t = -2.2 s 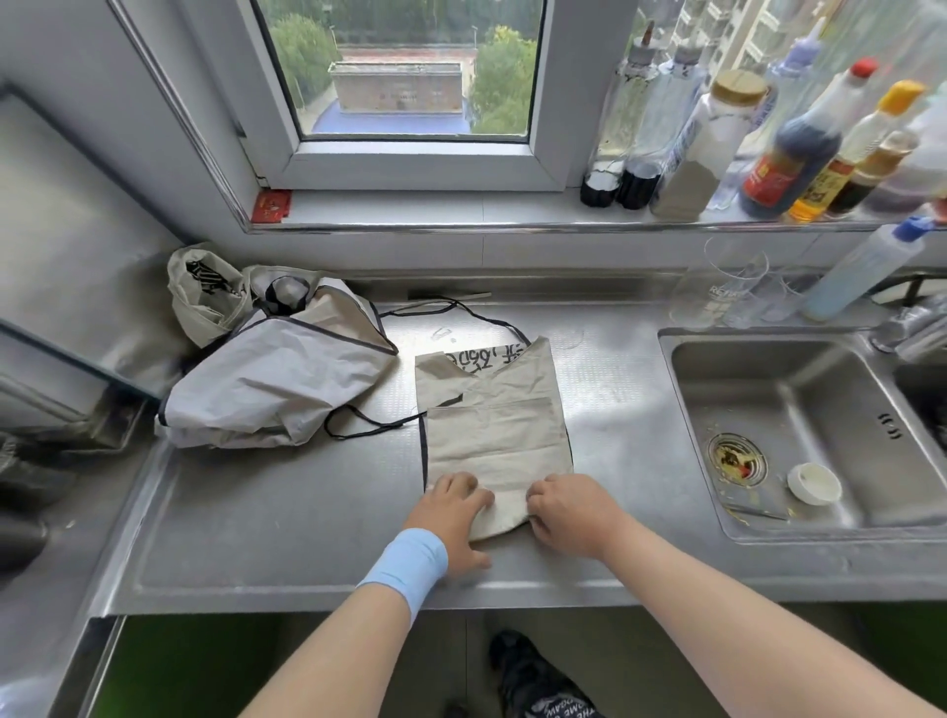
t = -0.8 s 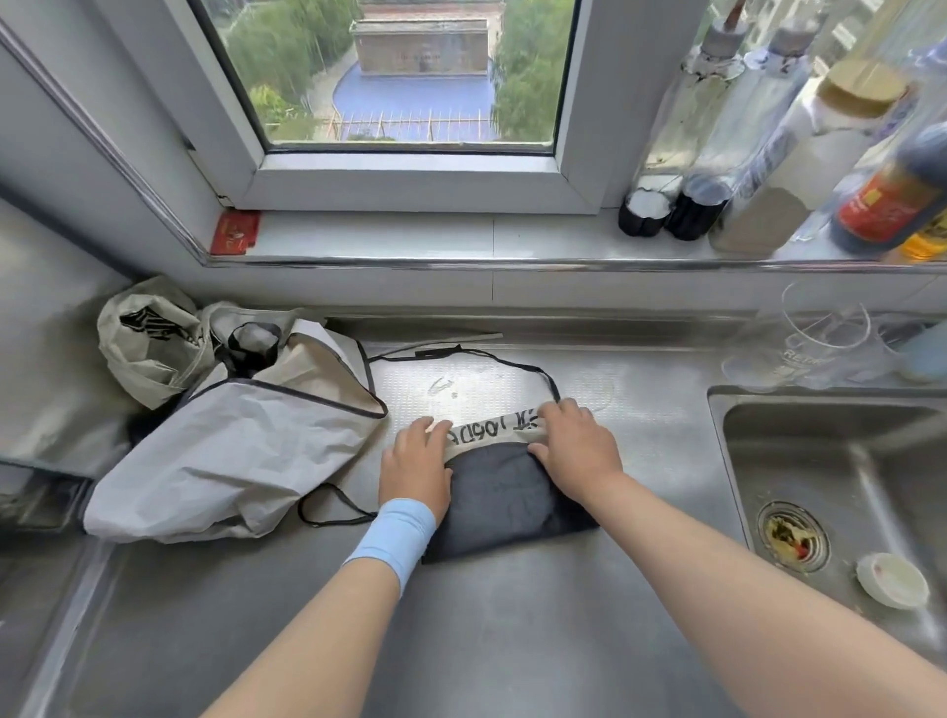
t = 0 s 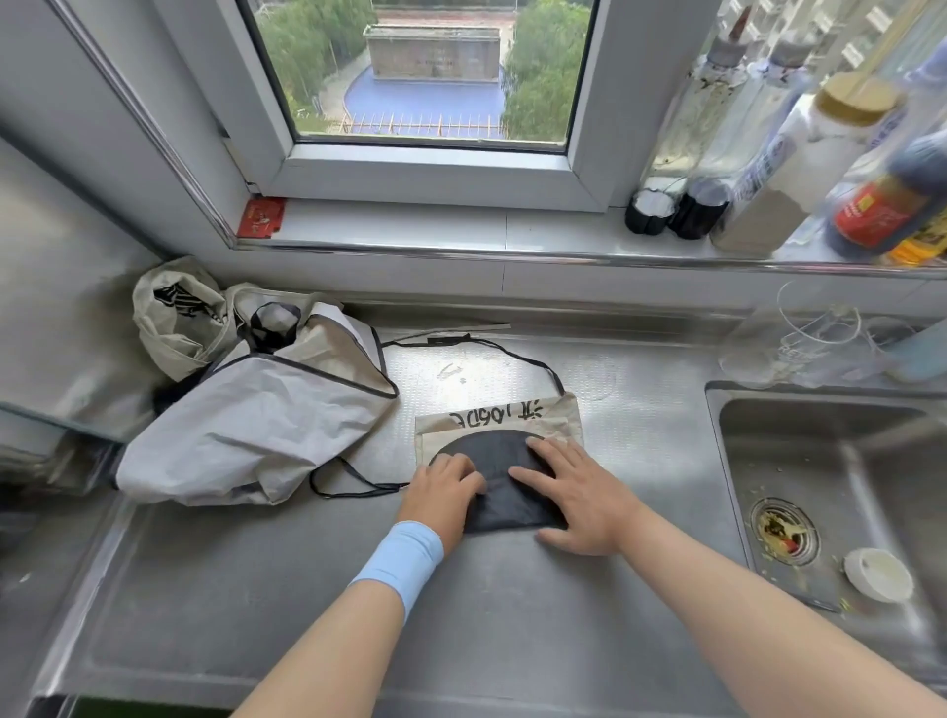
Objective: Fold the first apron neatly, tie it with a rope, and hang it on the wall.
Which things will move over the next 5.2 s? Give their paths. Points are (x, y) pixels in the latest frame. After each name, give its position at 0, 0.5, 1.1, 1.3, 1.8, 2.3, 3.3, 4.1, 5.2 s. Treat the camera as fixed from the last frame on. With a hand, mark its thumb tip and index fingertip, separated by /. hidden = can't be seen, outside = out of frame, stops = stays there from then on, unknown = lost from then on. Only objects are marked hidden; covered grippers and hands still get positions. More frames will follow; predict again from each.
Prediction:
beige and black apron with lettering: (499, 468) (506, 464) (510, 451) (509, 455) (498, 457) (501, 454) (507, 437) (487, 461) (346, 595)
left hand: (463, 512)/(479, 493) (463, 481)/(457, 481) (490, 463)/(499, 436) (497, 471)/(499, 448) (460, 473)/(456, 445) (486, 490)/(476, 457) (493, 466)/(492, 436) (456, 471)/(460, 474) (352, 670)/(350, 542)
right hand: (537, 528)/(515, 465) (544, 481)/(578, 473) (544, 437)/(559, 421) (525, 444)/(519, 424) (532, 456)/(520, 417) (533, 476)/(538, 459) (523, 443)/(516, 409) (512, 464)/(510, 444) (391, 523)/(361, 528)

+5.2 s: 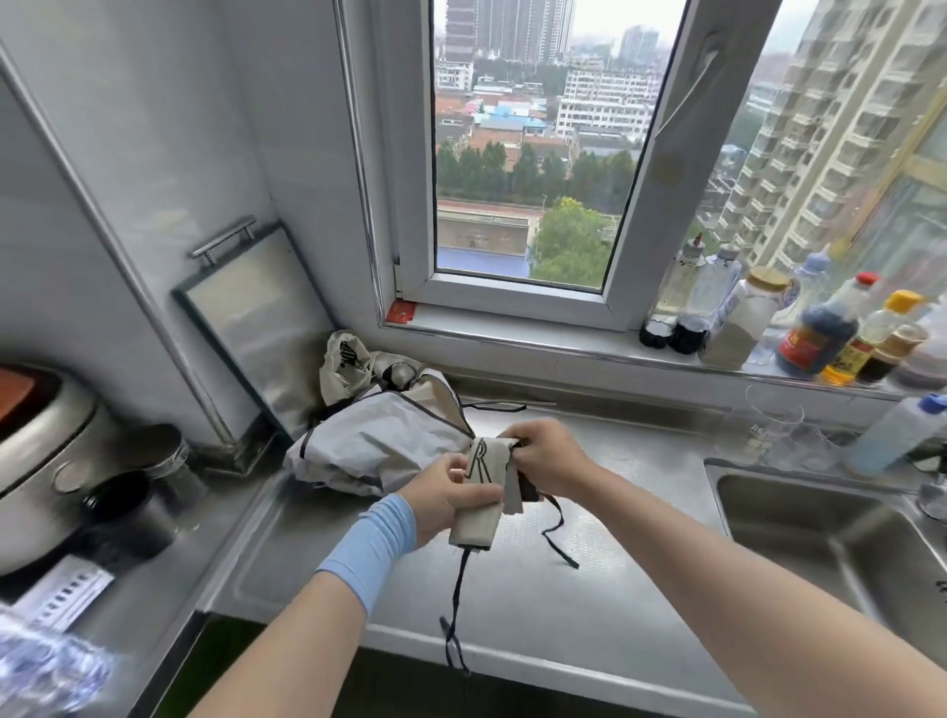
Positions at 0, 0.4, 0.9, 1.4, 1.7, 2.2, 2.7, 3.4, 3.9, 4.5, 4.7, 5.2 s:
beige and black apron with lettering: (485, 489) (488, 476) (491, 423) (451, 376) (462, 401) (480, 410) (456, 374) (475, 414) (452, 387) (487, 441) (480, 469) (511, 529)
left hand: (508, 494)/(484, 468) (518, 474)/(514, 463) (515, 442)/(498, 417) (479, 396)/(436, 372) (463, 435)/(459, 388) (477, 380)/(484, 391) (440, 357)/(462, 372) (452, 384)/(460, 394) (433, 373)/(444, 374) (477, 428)/(485, 433) (477, 459)/(480, 468) (499, 502)/(502, 518)
right hand: (511, 456)/(493, 457) (509, 456)/(480, 456) (475, 385)/(484, 400) (487, 410)/(481, 422) (489, 373)/(489, 388) (459, 356)/(461, 357) (467, 440)/(443, 442) (477, 359)/(476, 378) (485, 416)/(484, 425) (489, 415)/(486, 421) (480, 453)/(479, 437) (512, 496)/(523, 493)

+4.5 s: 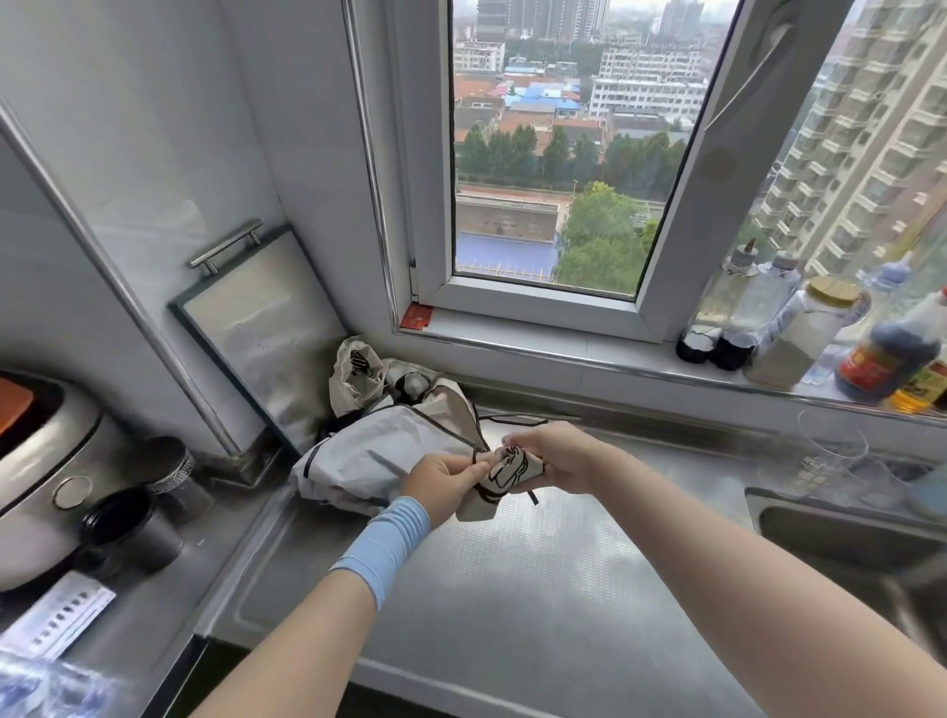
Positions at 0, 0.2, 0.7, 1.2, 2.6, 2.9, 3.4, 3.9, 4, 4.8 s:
beige and black apron with lettering: (500, 477) (492, 505) (525, 566) (540, 587) (534, 590) (533, 585) (525, 588) (522, 587) (520, 585) (529, 562)
left hand: (489, 463)/(498, 468) (489, 494)/(492, 504) (513, 536)/(516, 553) (531, 544)/(535, 555) (520, 571)/(517, 577) (510, 570)/(509, 574) (520, 592)/(511, 575) (474, 553)/(483, 545) (473, 566)/(481, 565) (504, 540)/(488, 556)
right hand: (503, 447)/(500, 453) (492, 487)/(492, 467) (527, 529)/(540, 524) (552, 552)/(549, 551) (532, 564)/(535, 578) (525, 567)/(527, 577) (514, 579)/(527, 587) (514, 563)/(518, 578) (518, 559)/(520, 574) (540, 547)/(542, 557)

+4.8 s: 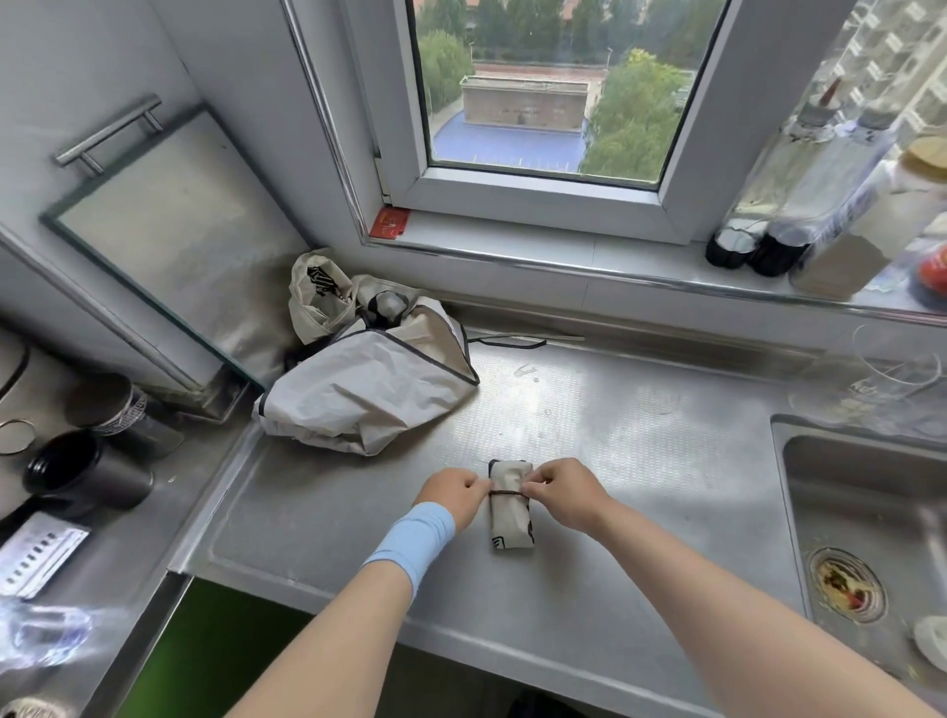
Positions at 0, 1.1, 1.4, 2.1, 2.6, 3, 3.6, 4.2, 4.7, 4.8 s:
beige and black apron with lettering: (511, 505) (528, 494) (531, 508) (528, 505) (531, 507) (524, 503) (528, 499) (520, 494) (513, 490) (511, 490)
left hand: (483, 481)/(463, 501) (490, 486)/(497, 498) (532, 471)/(541, 479) (536, 479)/(550, 476) (539, 478)/(545, 487) (532, 490)/(539, 480) (523, 479)/(536, 483) (508, 476)/(516, 480) (487, 469)/(496, 481) (482, 470)/(491, 475)
right hand: (524, 487)/(526, 499) (552, 490)/(537, 486) (540, 484)/(529, 487) (537, 473)/(541, 478) (559, 466)/(545, 483) (542, 490)/(549, 495) (526, 492)/(522, 475) (527, 479)/(530, 483) (530, 472)/(540, 477) (529, 473)/(537, 486)

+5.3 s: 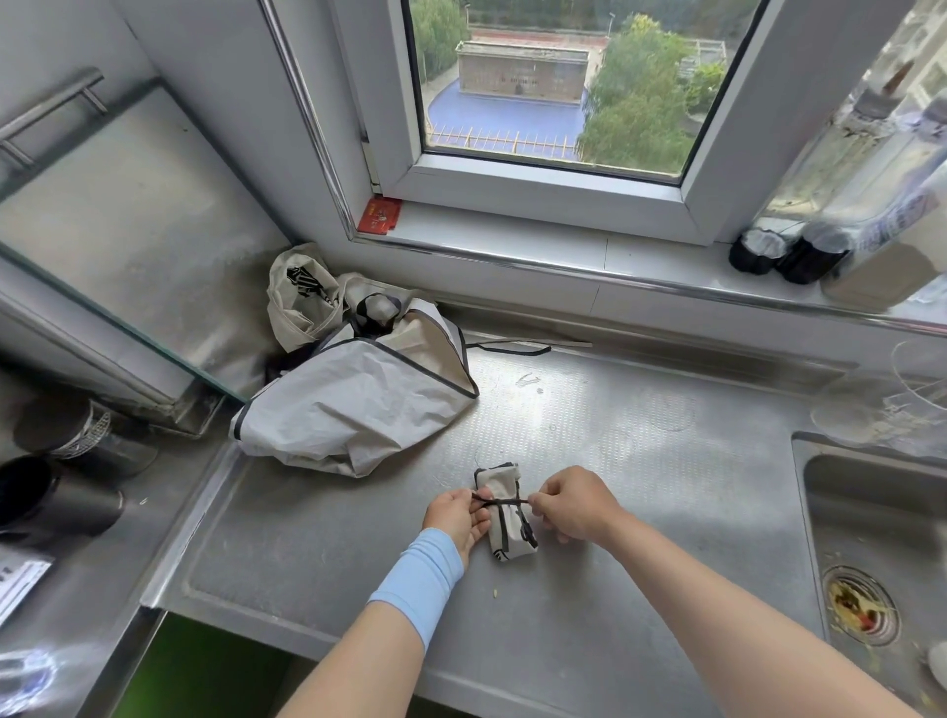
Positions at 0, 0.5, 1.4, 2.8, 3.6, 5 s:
beige and black apron with lettering: (506, 512) (510, 513) (330, 338) hidden hidden hidden
left hand: (464, 496)/(483, 498) (471, 470)/(478, 482) (331, 363)/(334, 323) unknown
right hand: (536, 499)/(541, 520) (532, 470)/(530, 462) (352, 327)/(321, 303) unknown

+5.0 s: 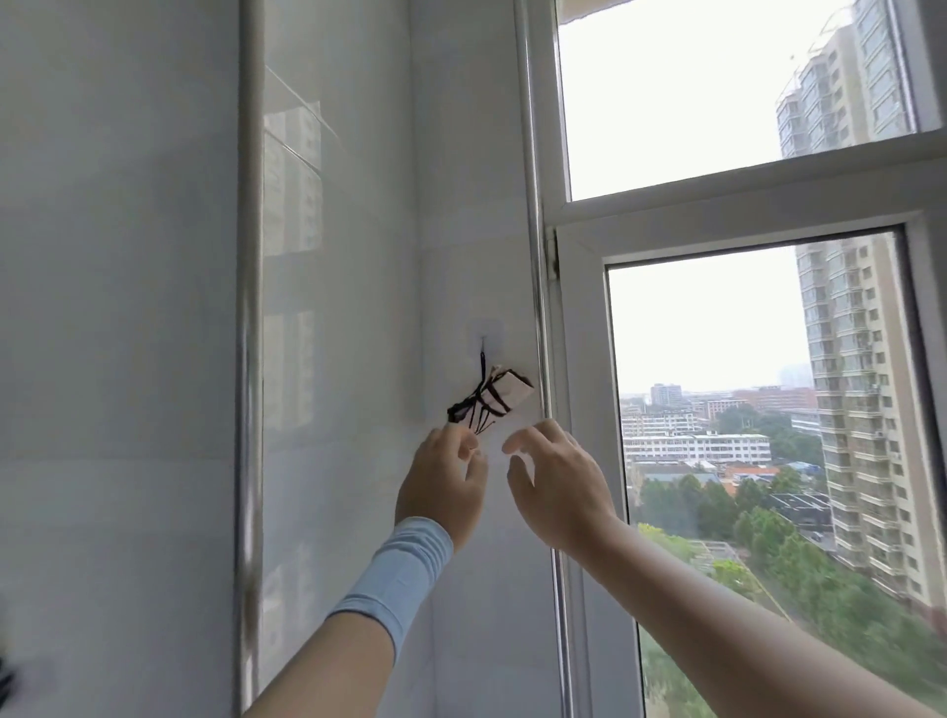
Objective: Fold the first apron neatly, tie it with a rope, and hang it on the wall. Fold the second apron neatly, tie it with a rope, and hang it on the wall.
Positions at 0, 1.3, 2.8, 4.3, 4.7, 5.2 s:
left hand: (477, 449)/(476, 447) outside outside outside outside/(934, 664) outside
right hand: (515, 460)/(504, 453) outside outside outside outside outside

